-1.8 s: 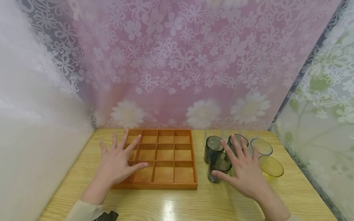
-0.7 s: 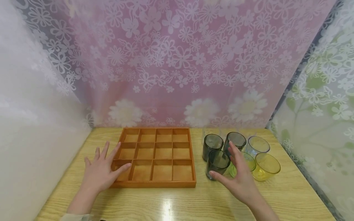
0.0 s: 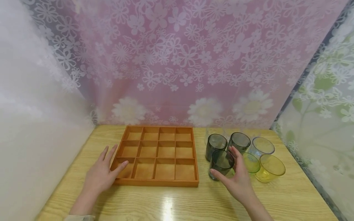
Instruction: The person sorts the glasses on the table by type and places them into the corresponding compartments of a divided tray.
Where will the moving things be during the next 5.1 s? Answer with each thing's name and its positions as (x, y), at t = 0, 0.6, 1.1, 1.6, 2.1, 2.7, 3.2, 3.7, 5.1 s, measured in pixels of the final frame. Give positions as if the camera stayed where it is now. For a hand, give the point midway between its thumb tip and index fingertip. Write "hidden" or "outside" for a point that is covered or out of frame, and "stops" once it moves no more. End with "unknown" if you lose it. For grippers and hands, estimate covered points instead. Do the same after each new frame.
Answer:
dark smoky glass: (221, 165) (221, 165) (221, 165) (221, 165) (222, 166) (218, 166) (210, 159) (199, 152) (180, 134)
left hand: (126, 152) (122, 152) (119, 156) stops
right hand: (225, 157) (225, 159) (222, 160) (219, 161) (219, 165) (215, 162) (207, 157) (196, 150) (177, 132)

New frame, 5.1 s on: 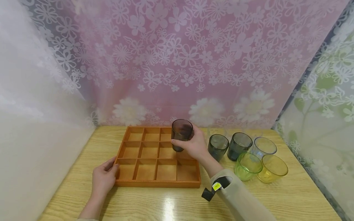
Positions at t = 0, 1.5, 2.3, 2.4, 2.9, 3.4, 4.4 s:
dark smoky glass: (181, 134) (155, 123) (151, 126) (151, 127) (151, 128) stops
right hand: (179, 133) (154, 121) (151, 124) (150, 125) (151, 126) (151, 128) (163, 126)

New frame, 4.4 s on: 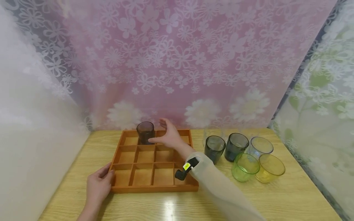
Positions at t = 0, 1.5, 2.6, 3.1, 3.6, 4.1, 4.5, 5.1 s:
right hand: (158, 128) (195, 132) (232, 143) (248, 150) (251, 154) (250, 158) (248, 161) (244, 164)

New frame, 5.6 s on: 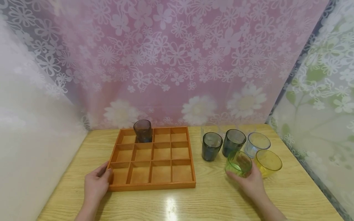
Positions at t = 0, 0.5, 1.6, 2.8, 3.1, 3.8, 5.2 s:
green glass: (238, 165) (239, 164) (224, 160) (193, 155) (183, 152) (167, 146) (141, 145)
right hand: (236, 163) (237, 162) (222, 158) (191, 156) (181, 153) (165, 146) (141, 144)

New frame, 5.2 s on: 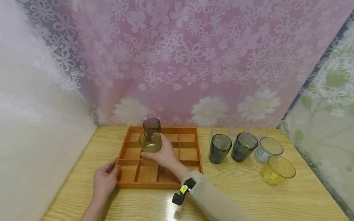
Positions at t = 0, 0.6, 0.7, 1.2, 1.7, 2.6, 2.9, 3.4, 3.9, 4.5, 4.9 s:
right hand: (151, 143) (151, 145) (152, 145) (152, 146) (154, 145) (176, 148) (191, 150) (220, 154) (254, 157) (288, 158) (290, 161)

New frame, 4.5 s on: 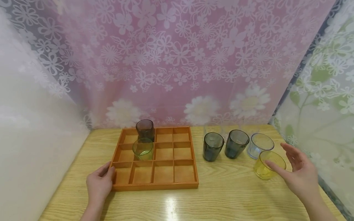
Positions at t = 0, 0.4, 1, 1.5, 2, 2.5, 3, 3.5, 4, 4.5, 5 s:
yellow glass: (269, 165) (269, 165) (269, 165) (269, 165) (271, 163) (258, 158) (236, 155) (213, 150) (197, 147) (184, 145) (176, 144)
right hand: (278, 152) (281, 156) (273, 161) (270, 161) (270, 159) (257, 157) (235, 153) (213, 150) (196, 146) (183, 144) (175, 142)

